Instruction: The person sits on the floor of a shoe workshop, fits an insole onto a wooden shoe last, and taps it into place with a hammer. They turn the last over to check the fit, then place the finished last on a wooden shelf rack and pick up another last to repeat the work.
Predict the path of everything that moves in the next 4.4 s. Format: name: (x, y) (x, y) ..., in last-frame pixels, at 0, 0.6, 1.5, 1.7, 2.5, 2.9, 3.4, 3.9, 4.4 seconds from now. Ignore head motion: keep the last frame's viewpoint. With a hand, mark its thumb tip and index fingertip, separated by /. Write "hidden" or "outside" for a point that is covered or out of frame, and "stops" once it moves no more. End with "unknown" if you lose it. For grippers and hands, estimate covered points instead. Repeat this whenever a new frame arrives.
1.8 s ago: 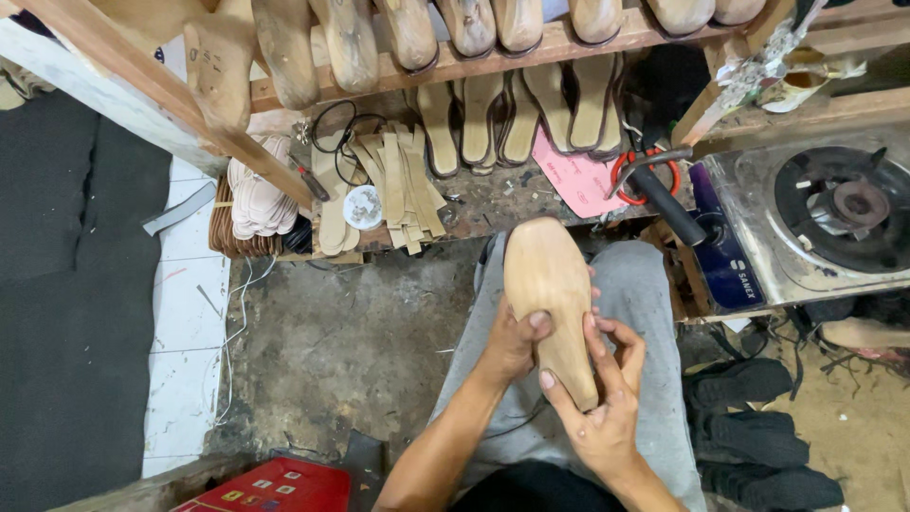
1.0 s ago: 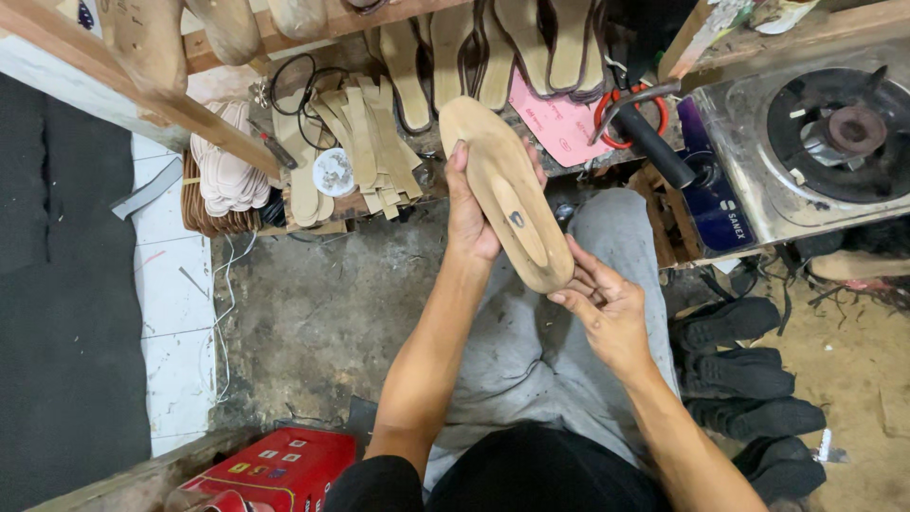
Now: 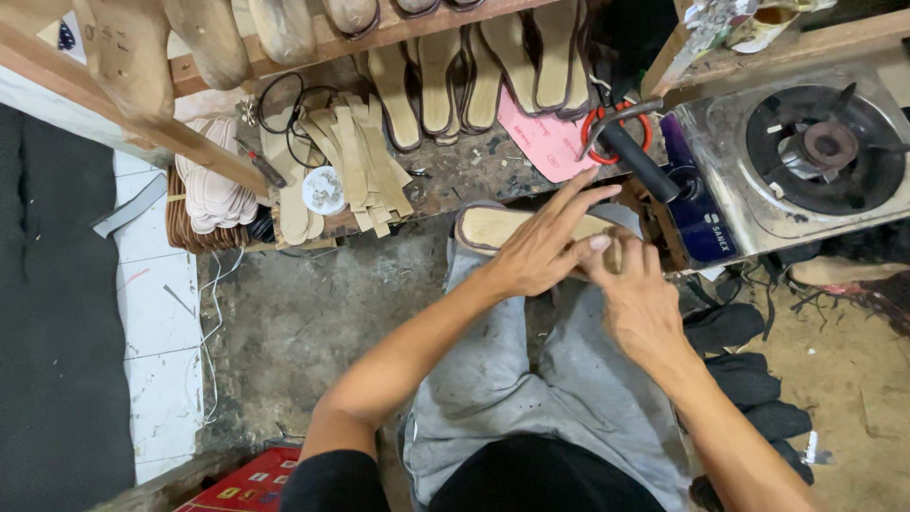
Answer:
brown and tan insole: (540, 235) (536, 234) (538, 241) (539, 241) (536, 242) (553, 249) stops
left hand: (605, 244)/(613, 191) (498, 265)/(483, 203) (483, 275)/(474, 227) (485, 275)/(475, 226) (488, 273)/(478, 223) (497, 278)/(485, 228) stops
right hand: (619, 287)/(590, 250) (609, 292)/(542, 250) (509, 130)/(493, 124) (499, 124)/(495, 115) (486, 182)/(477, 173) (483, 231)/(485, 222) (485, 233)/(485, 222) (528, 201)/(523, 164) (600, 178)/(615, 166)

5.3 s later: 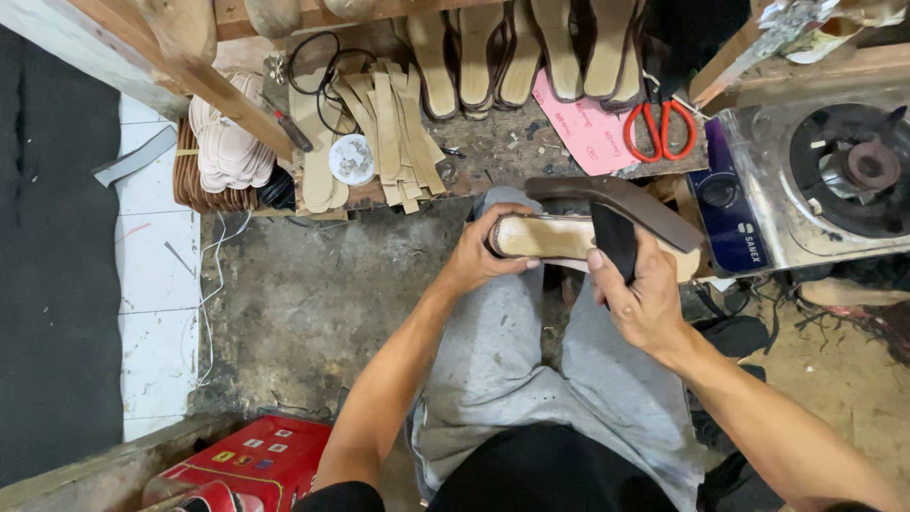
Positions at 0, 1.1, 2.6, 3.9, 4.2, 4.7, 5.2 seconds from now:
wooden shoe last: (586, 253) (589, 247) (906, 183) hidden hidden hidden hidden
black-handled hammer: (614, 235) (665, 139) (672, 146) stops
wooden shoe last: (351, 7) (351, 7) (351, 7) (351, 7) (351, 7) (351, 7) outside
left hand: (532, 264)/(525, 213) (582, 274)/(654, 223) (665, 199)/(634, 117) (524, 253)/(515, 213) (522, 253)/(513, 218) (362, 150)/(342, 118) outside
right hand: (589, 250)/(595, 218) (664, 156)/(685, 127) outside/(879, 267) outside (691, 229)/(723, 198) (625, 272)/(687, 222) (622, 269)/(681, 219)

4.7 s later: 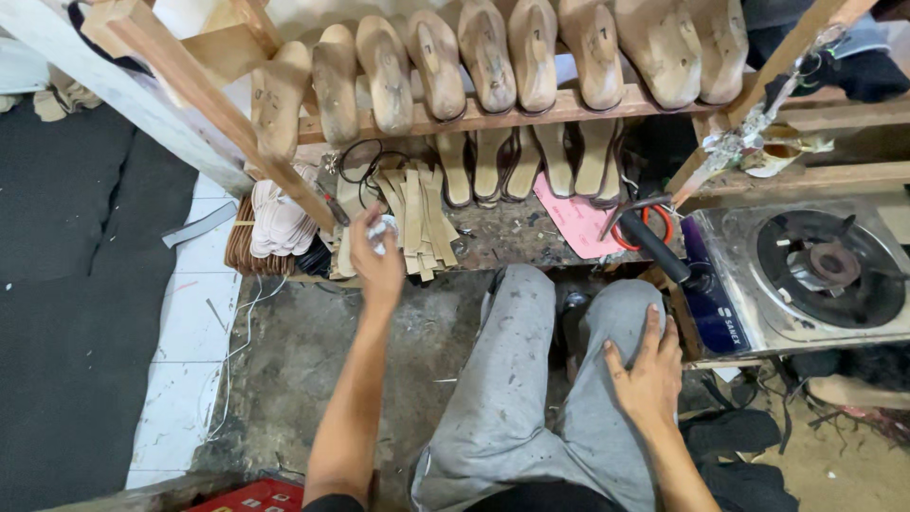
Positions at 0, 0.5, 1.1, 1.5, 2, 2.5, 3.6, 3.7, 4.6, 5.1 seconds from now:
wooden shoe last: (385, 77) (385, 75) (444, 213) (624, 325) (590, 337) (592, 339) (593, 340) (594, 341) (595, 340) (611, 349)
brown and tan insole: (593, 156) (593, 156) (593, 156) (593, 156) (593, 156) (593, 156) (605, 152) (604, 152) (555, 213) (512, 312)
brown and tan insole: (555, 159) (555, 159) (555, 159) (555, 159) (555, 152) (556, 162) (533, 162) stops
left hand: (389, 231)/(376, 207) (405, 90)/(372, 57) (457, 261)/(422, 227) (572, 343)/(579, 322) (574, 158)/(560, 152) (608, 152)/(587, 162) (633, 163)/(598, 146) (630, 164)/(598, 148) (551, 220)/(559, 202) (497, 293)/(525, 267)
right hand: (607, 346)/(658, 305) (604, 343)/(653, 302) (609, 346)/(651, 306) (612, 364)/(633, 309) (615, 384)/(621, 317) (619, 382)/(625, 313) (625, 389)/(625, 313) (626, 388)/(627, 314) (623, 389)/(630, 322) (612, 382)/(625, 345)

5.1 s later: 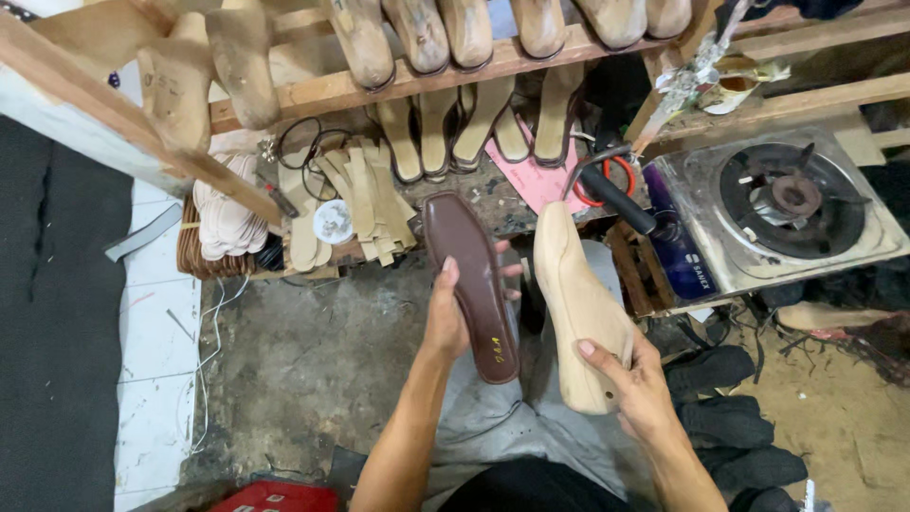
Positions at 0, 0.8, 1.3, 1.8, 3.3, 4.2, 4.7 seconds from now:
wooden shoe last: (580, 310) (520, 315) (519, 307) (501, 257) (535, 277) (526, 276) (528, 271)
brown and tan insole: (471, 287) (510, 312) hidden hidden (533, 259) (522, 264) (523, 260)
left hand: (452, 269)/(481, 237) (519, 335)/(540, 266) (508, 310)/(539, 263) (453, 208)/(515, 208) (487, 262)/(460, 217) (474, 295)/(464, 251) (479, 291)/(467, 247)
right hand: (581, 346)/(593, 305) (524, 384)/(554, 329) (533, 381)/(557, 320) (538, 353)/(557, 293) (589, 313)/(535, 271) (520, 182)/(513, 175) (484, 177)/(492, 170)

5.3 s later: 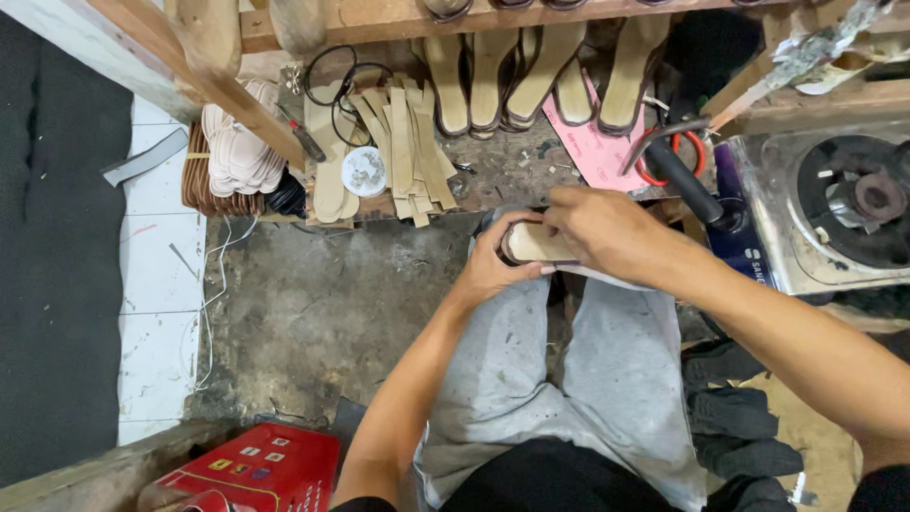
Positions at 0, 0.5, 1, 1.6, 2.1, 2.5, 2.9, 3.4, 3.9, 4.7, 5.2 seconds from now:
black-handled hammer: (678, 174) (678, 174) (678, 174) (678, 174) (688, 151) (620, 247) (602, 242) (611, 220) (680, 166) (688, 176) (688, 176)
wooden shoe last: (604, 262) (614, 267) (611, 267) (603, 271) (611, 270) (602, 268) (607, 264) (602, 266) (610, 252) (690, 312) (802, 265)
brown and tan insole: (604, 247) (615, 253) (611, 255) (603, 257) (611, 255) (602, 252) (607, 251) (602, 249) (610, 242) (677, 296) (779, 244)
left hand: (546, 269)/(538, 218) (553, 277)/(543, 226) (551, 278)/(539, 228) (549, 275)/(540, 223) (548, 274)/(540, 222) (547, 273)/(539, 222) (546, 271)/(535, 221) (551, 271)/(540, 219) (615, 254)/(680, 232) (738, 310)/(763, 216) (893, 234)/(843, 101)
right hand: (564, 240)/(555, 230) (556, 237)/(555, 229) (550, 233)/(551, 224) (564, 216)/(562, 201) (666, 175)/(689, 157) (602, 266)/(613, 235) (590, 268)/(604, 238) (609, 249)/(627, 244) (677, 187)/(701, 167) (639, 399)/(721, 360) (745, 352)/(818, 319)

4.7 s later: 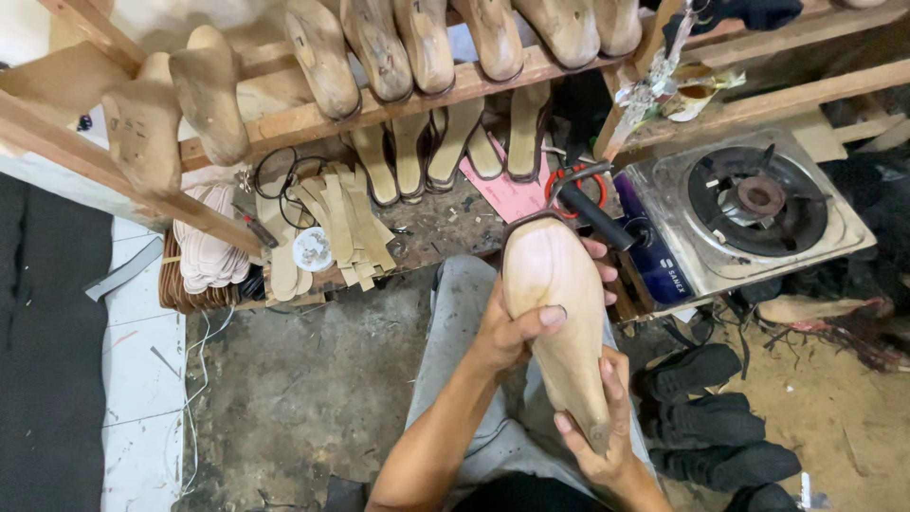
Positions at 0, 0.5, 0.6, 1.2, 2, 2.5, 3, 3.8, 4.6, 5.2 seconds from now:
wooden shoe last: (560, 324) (675, 268) (742, 238) outside hidden hidden hidden hidden hidden hidden
brown and tan insole: (547, 313) (653, 253) (721, 222) outside hidden hidden hidden hidden hidden hidden
wooden shoe last: (210, 94) (210, 94) (210, 94) (210, 94) (210, 94) (210, 94) (210, 94) (393, 246) (525, 291) (554, 291)
brown and tan insole: (455, 141) (455, 141) (455, 141) (455, 141) (455, 141) (455, 141) (455, 141) (455, 141) (453, 135) (424, 344)
left hand: (556, 315)/(582, 236) (662, 235)/(621, 141) (634, 220)/(587, 148) (480, 281)/(469, 251) (491, 308)/(485, 272) (479, 304)/(466, 269) (218, 148)/(157, 114) (424, 319)/(371, 279) (470, 138)/(458, 134) (399, 338)/(408, 272)
right hand: (560, 414)/(604, 362) (650, 353)/(698, 312) (699, 326)/(744, 298) outside outside (553, 348)/(583, 298) (547, 294)/(570, 248) (494, 324)/(508, 270) (554, 332)/(551, 271) (561, 350)/(583, 286)

